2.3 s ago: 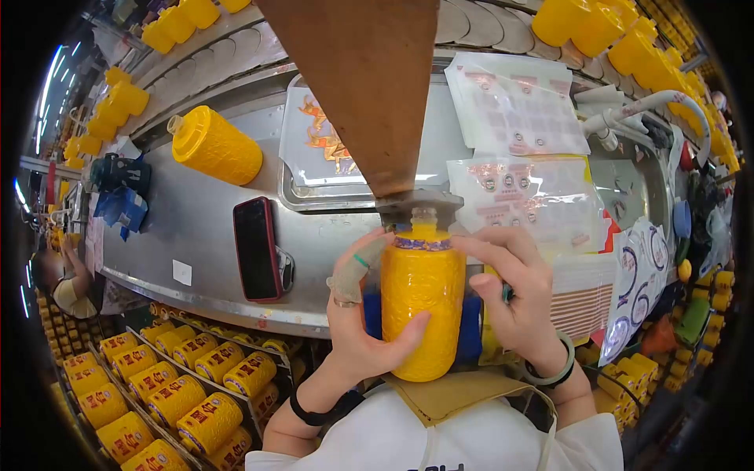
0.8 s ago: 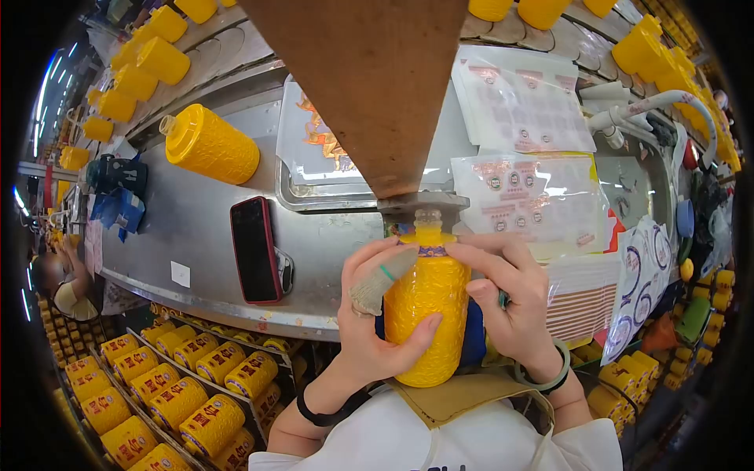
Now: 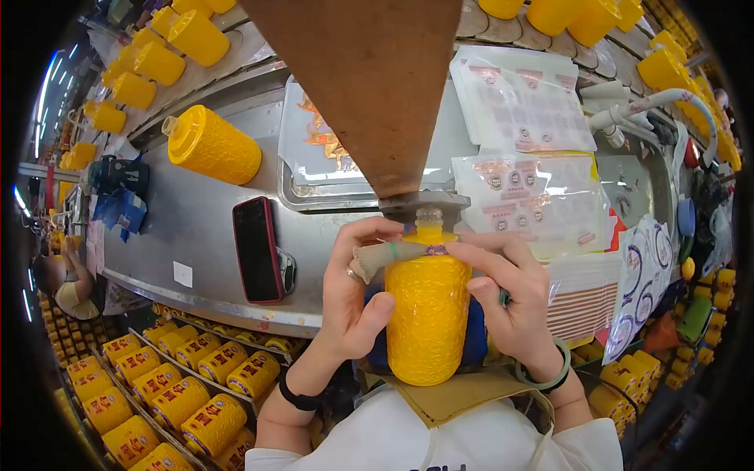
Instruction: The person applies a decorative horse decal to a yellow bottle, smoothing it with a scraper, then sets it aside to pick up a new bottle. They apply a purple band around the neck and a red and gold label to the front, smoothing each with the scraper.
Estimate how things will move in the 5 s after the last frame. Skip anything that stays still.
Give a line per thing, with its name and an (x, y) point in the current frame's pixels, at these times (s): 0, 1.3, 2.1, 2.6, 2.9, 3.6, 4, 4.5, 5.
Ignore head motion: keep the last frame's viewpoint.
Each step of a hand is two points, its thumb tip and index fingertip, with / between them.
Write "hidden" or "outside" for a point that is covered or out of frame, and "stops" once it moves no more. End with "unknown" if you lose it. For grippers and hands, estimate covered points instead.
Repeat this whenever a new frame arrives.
purple patterned band decal: (434, 250) (434, 250) (452, 247) (446, 246) (443, 246) (451, 241) (440, 247) (453, 244) (442, 246)
left hand: (393, 300)/(408, 248) (368, 300)/(408, 247) (369, 257)/(427, 235) (372, 264)/(407, 225) (326, 236)/(392, 220) (366, 238)/(406, 216) (334, 251)/(385, 223) (359, 252)/(396, 220) (395, 249)/(405, 220)
right hand: (462, 280)/(455, 246) (451, 302)/(456, 247) (455, 370)/(456, 316) (454, 361)/(441, 318) (438, 351)/(474, 278) (458, 344)/(464, 291) (456, 362)/(473, 301) (467, 344)/(486, 287) (463, 357)/(464, 305)

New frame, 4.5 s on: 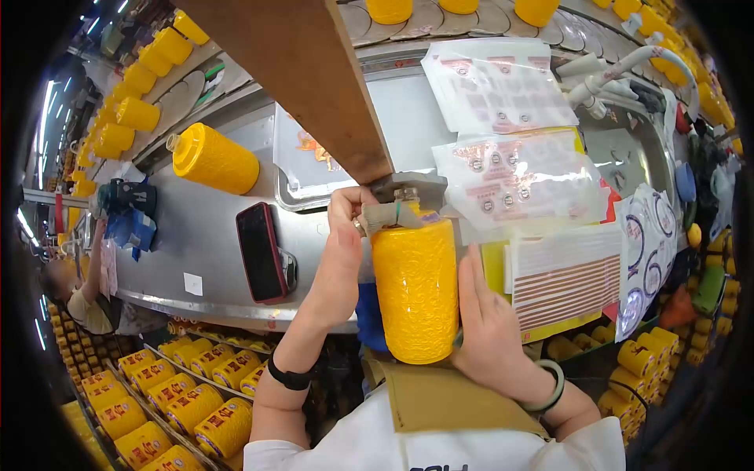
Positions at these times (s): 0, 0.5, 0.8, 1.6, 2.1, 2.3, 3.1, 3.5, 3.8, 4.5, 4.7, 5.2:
purple patterned band decal: (426, 217) (416, 219) (410, 221) (428, 217) (421, 222) (417, 224) (405, 212) (407, 221) (408, 211) (407, 213) (407, 214) (409, 222)
thin gold strip decal: hidden hidden hidden hidden hidden hidden (552, 231) (559, 249) (505, 314) (433, 357) (433, 356) (427, 359)
left hand: (335, 225)/(376, 204) (370, 223)/(385, 204) (321, 223)/(371, 202) (341, 225)/(377, 203) (444, 245)/(411, 218) (402, 278)/(379, 224) (429, 338)/(370, 290) (425, 338)/(382, 302) (415, 338)/(375, 296) (417, 355)/(375, 298) (418, 355)/(376, 299) (411, 359)/(359, 306)
right hand: (461, 322)/(469, 259) (457, 335)/(449, 278) (451, 342)/(454, 278) (449, 343)/(442, 281) (455, 343)/(444, 291) (529, 294)/(539, 266) (565, 224)/(569, 223) (569, 250)/(572, 245) (523, 315)/(522, 309) (451, 362)/(456, 357) stops

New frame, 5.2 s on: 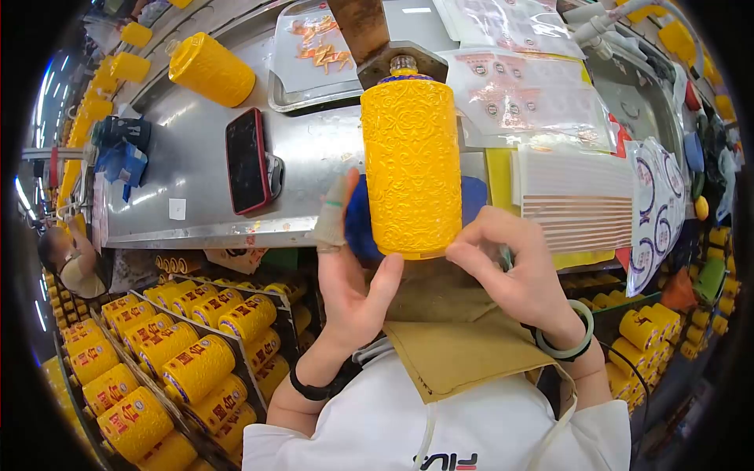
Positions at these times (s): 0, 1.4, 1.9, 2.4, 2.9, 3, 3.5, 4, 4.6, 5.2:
thin gold strip decal: (424, 256) (436, 254) (438, 254) (440, 254) (440, 254) (432, 255) (431, 255) (436, 254) (437, 254) (429, 255)
left hand: (404, 256)/(343, 178) (411, 251)/(416, 252) (413, 249)/(419, 243) (417, 248)/(419, 242) (415, 248)/(409, 235) (404, 250)/(383, 228) (411, 248)/(393, 230) (413, 247)/(406, 228) (417, 248)/(397, 224) (415, 253)/(403, 233)
right hand: (454, 253)/(460, 253) (472, 246)/(476, 245) (472, 246)/(476, 245) (473, 246)/(477, 243) (473, 246)/(475, 243) (472, 248)/(474, 245) (468, 248)/(473, 246) (467, 249)/(471, 244) (467, 249)/(473, 247) (457, 251)/(467, 248)

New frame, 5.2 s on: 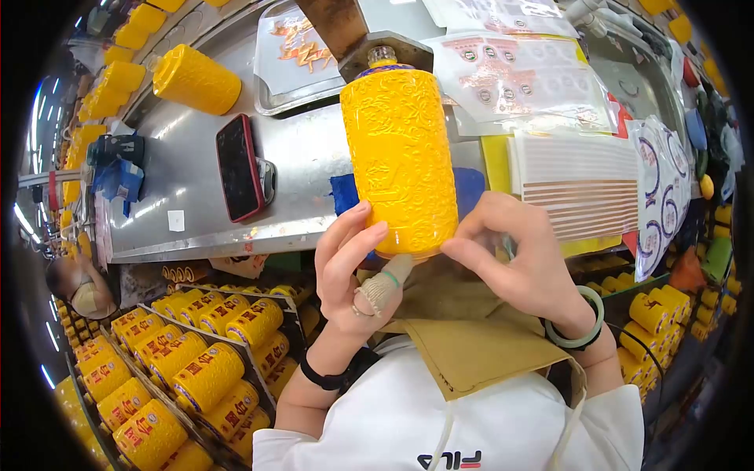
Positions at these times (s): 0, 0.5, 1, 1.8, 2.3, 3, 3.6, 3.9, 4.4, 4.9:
thin gold strip decal: (424, 254) (421, 254) (417, 256) (439, 250) (427, 253) (433, 250) (429, 252) (428, 252) (425, 254) hidden
left hand: (410, 253)/(395, 234) (396, 250)/(368, 226) (400, 252)/(375, 228) (425, 247)/(429, 243) (410, 249)/(387, 222) (411, 253)/(384, 229) (436, 254)/(422, 226) (451, 248)/(446, 228) (414, 264)/(400, 241) (398, 251)/(379, 225)
right hand: (454, 249)/(464, 245) (449, 245)/(464, 229) (439, 249)/(459, 232) (490, 203)/(482, 218) (558, 174)/(527, 183) (532, 190)/(504, 197) (541, 192)/(508, 199) (543, 197)/(509, 206) (541, 200)/(510, 208) (523, 191)/(501, 197)

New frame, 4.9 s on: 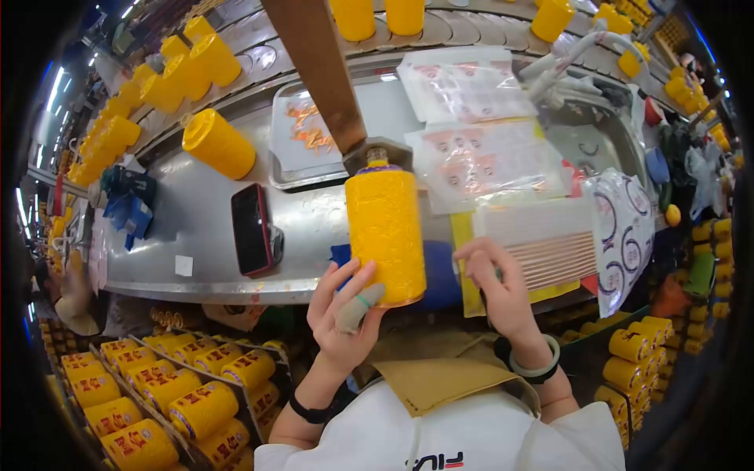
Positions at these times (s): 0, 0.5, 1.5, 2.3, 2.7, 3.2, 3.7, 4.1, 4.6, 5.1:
translucent cover sheet: (465, 87) (465, 87) (465, 87) (462, 86) (506, 41) (706, 234) (649, 282) hidden hidden hidden
left hand: (384, 301)/(371, 280) (410, 295)/(361, 226) (409, 292)/(359, 224) (412, 289)/(361, 220) (415, 291)/(361, 219) (414, 290)/(357, 220) (416, 292)/(361, 219) (411, 286)/(355, 219) (416, 292)/(358, 220) (416, 293)/(359, 219)
right hand: (473, 252)/(459, 259) (489, 201)/(493, 192) (544, 117)/(541, 113) (505, 69)/(509, 74) (576, 26)/(565, 34) (732, 260)/(730, 257) (660, 285)/(653, 285) (647, 206)/(645, 201) (563, 121)/(558, 124) (521, 102)/(534, 110)

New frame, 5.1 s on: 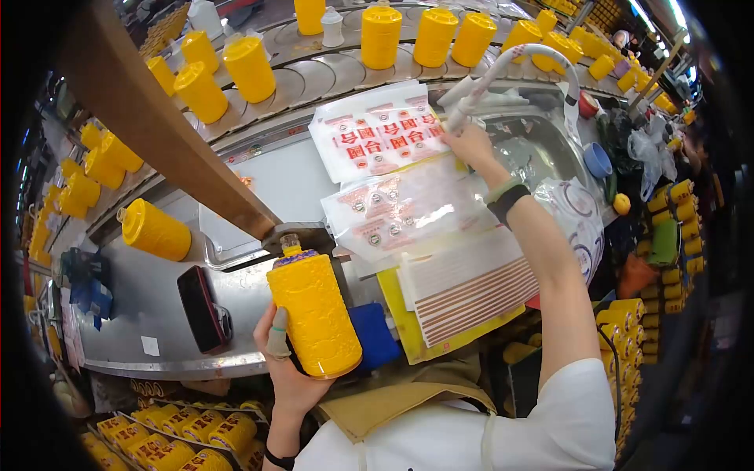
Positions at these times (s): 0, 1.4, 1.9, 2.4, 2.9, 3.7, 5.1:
red and gold character label: (422, 126) (449, 172) (304, 337) (303, 309) stops
left hand: (353, 358)/(283, 306) (341, 360)/(276, 308) (331, 361)/(273, 303) (312, 330)/(274, 277) unknown
right hand: (440, 136)/(456, 140) (469, 161)/(465, 158) (320, 313)/(302, 314) (303, 251)/(299, 242) (295, 273)/(305, 252) (295, 273)/(301, 252) (315, 296)/(324, 254)

